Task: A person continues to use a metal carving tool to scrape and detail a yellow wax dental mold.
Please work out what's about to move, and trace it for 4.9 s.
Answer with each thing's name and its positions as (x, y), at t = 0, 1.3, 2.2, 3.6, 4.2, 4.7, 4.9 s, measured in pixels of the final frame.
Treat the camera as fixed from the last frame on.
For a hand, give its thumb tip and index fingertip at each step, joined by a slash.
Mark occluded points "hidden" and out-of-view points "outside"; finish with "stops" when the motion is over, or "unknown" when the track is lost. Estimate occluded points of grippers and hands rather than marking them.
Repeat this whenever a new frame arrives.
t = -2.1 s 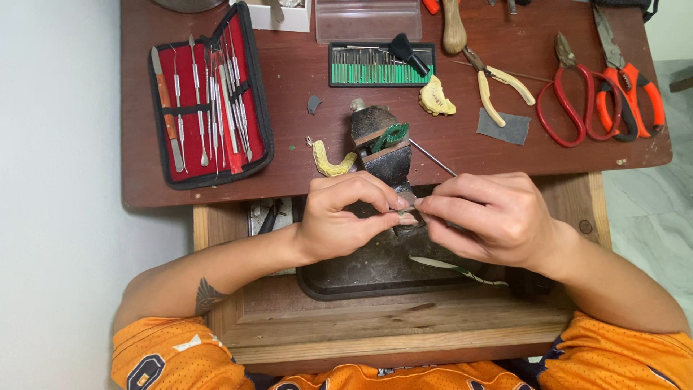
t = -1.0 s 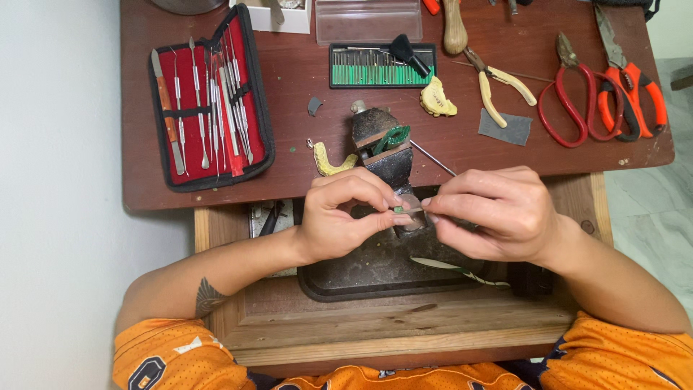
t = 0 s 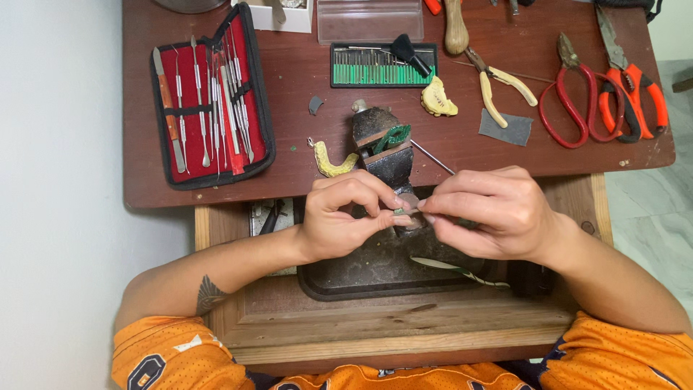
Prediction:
left hand: (411, 217)/(379, 219) (406, 214)/(394, 206) (407, 213)/(376, 215) stops
right hand: (430, 207)/(427, 214) (443, 195)/(441, 207) (428, 203)/(425, 210) (432, 201)/(429, 208) (433, 204)/(432, 211) (432, 203)/(429, 211) (428, 200)/(425, 207)

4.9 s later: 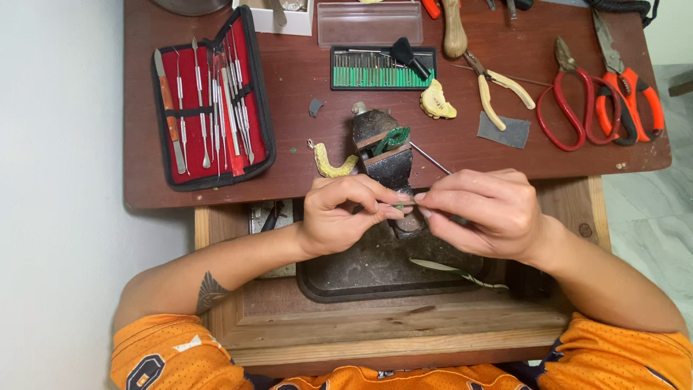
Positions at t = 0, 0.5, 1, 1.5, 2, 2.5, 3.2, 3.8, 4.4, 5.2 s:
thin metal needle file: (409, 203) (410, 202) (423, 200) (417, 214) (411, 212) (411, 214) (419, 215) (422, 215) (423, 210) (416, 213)
left hand: (406, 212)/(378, 214) (404, 210)/(383, 210) (403, 219)/(394, 210) (401, 221)/(393, 190) (412, 216)/(402, 172) (415, 220)/(400, 166) (416, 218)/(400, 161) (417, 217)/(402, 165) (407, 224)/(397, 179) (412, 223)/(395, 179)
right hand: (427, 201)/(424, 208) (427, 202)/(425, 209) (443, 195)/(442, 207) (438, 210)/(436, 218) (436, 209)/(431, 217) (430, 221)/(429, 208) (440, 221)/(436, 210) (442, 223)/(440, 213) (443, 213)/(439, 207) (436, 220)/(434, 210)

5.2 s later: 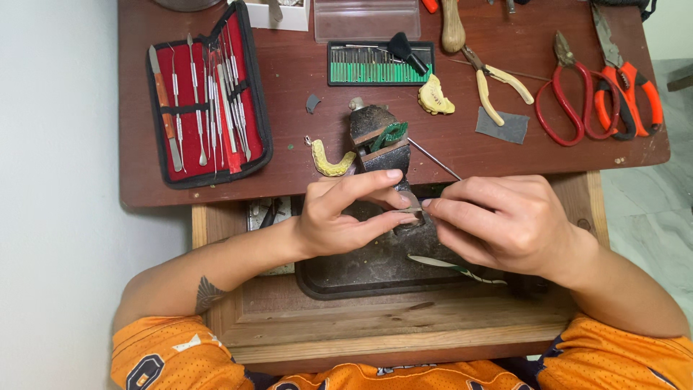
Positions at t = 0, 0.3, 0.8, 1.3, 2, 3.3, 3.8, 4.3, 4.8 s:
thin metal needle file: (415, 209) (412, 209) (411, 209) (428, 203) (408, 210) (418, 210) (418, 208) (424, 208) (414, 204)
left hand: (411, 219)/(394, 175) (412, 214)/(396, 164) (411, 214)/(395, 162) (413, 216)/(398, 161) (414, 209)/(397, 147) (411, 220)/(396, 163) (409, 215)/(398, 169) stops
right hand: (435, 216)/(433, 206) (430, 216)/(430, 205) (428, 216)/(428, 203) (449, 208)/(448, 199) (428, 218)/(429, 204) (437, 216)/(436, 203) (435, 214)/(434, 203) (440, 211)/(439, 202) (436, 211)/(434, 200)

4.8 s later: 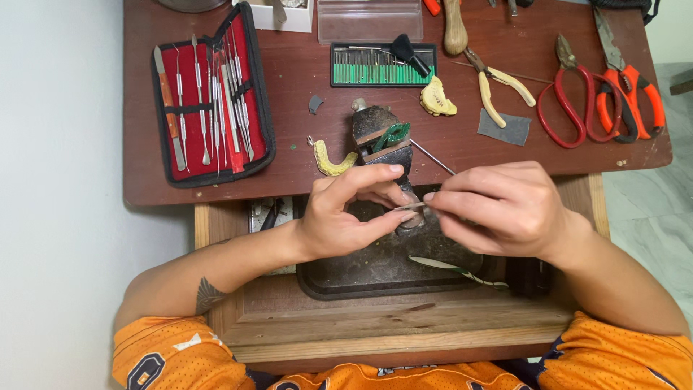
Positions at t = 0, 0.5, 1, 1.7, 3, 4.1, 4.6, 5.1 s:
thin metal needle file: (416, 205) (469, 120) (432, 126) hidden hidden (457, 150) stops
small green wax tooth cap: (403, 212) (399, 216) (395, 219) hidden hidden (412, 231) (406, 237) (411, 250)
yellow U-shaped dental mold: (331, 169) (331, 169) (331, 169) (324, 168) (383, 227) (400, 234) (395, 242) (407, 256)
left hand: (411, 217)/(397, 170) (401, 212)/(404, 207) (401, 226)/(395, 218) (358, 284)/(359, 287) (370, 277)/(362, 251) (409, 249)/(413, 220) (407, 268)/(404, 228) (407, 302)/(403, 242)
right hand: (437, 211)/(435, 201) (493, 127)/(485, 122) (450, 137)/(445, 132) (325, 152)/(361, 158) (411, 239)/(399, 217) (435, 238)/(417, 218) (432, 247)/(410, 221) (438, 236)/(408, 215)

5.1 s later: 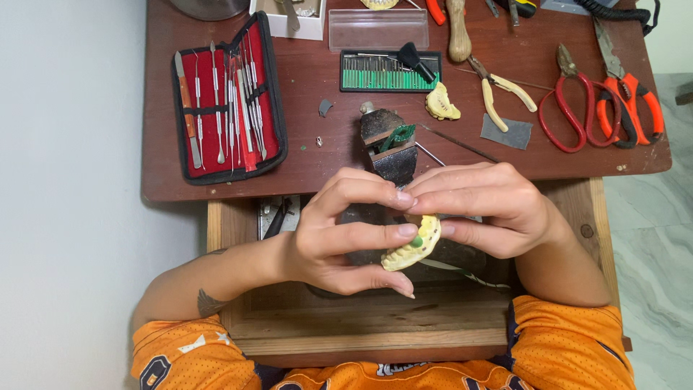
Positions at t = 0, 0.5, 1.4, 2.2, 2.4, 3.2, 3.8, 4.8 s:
small green wax tooth cap: (416, 242) (412, 247) (409, 226) (420, 220) (418, 227) (404, 232) (392, 239) (392, 244)
yellow U-shaped dental mold: (413, 248) (418, 245) (409, 231) (422, 227) (421, 230) (414, 222) (410, 233) (413, 245)
left hand: (411, 292)/(409, 232) (411, 284)/(400, 240) (419, 274)/(419, 255) (403, 298)/(389, 277) (403, 262)/(397, 236) (392, 234)/(386, 225) (392, 239)/(384, 225) (391, 248)/(388, 233)
right hand: (442, 230)/(413, 209) (437, 226)/(413, 209) (434, 218)/(422, 196) (444, 212)/(436, 190) (443, 210)/(427, 194) (426, 258)/(429, 211) (423, 268)/(414, 218) (439, 275)/(410, 224)

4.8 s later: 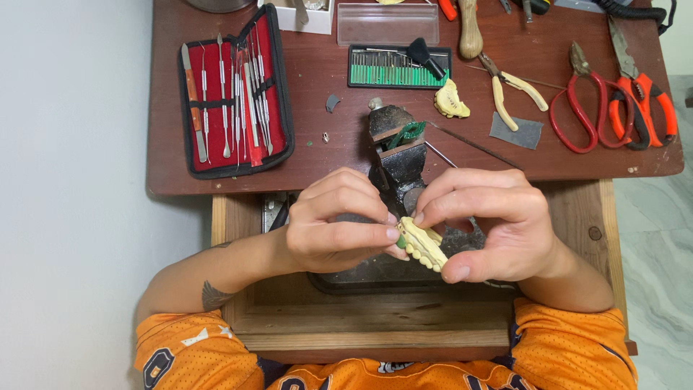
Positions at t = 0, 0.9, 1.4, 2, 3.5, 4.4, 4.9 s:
small green wax tooth cap: (401, 243) (406, 256) (405, 257) (406, 258) (428, 248) (426, 250) (422, 252)
yellow U-shaped dental mold: (422, 244) (398, 244) (391, 251) (393, 247) (413, 236) (409, 239) (406, 237)
left hand: (400, 246)/(397, 231) (390, 264)/(383, 229) (386, 262)/(382, 244) (411, 281)/(391, 255) (396, 257)/(400, 256) (396, 260)/(398, 259) (384, 264)/(394, 257)
right hand: (449, 275)/(419, 223) (436, 235)/(410, 225) (409, 254)/(405, 223) (409, 256)/(406, 228) (431, 255)/(455, 234) (433, 255)/(448, 240) (429, 258)/(444, 244)

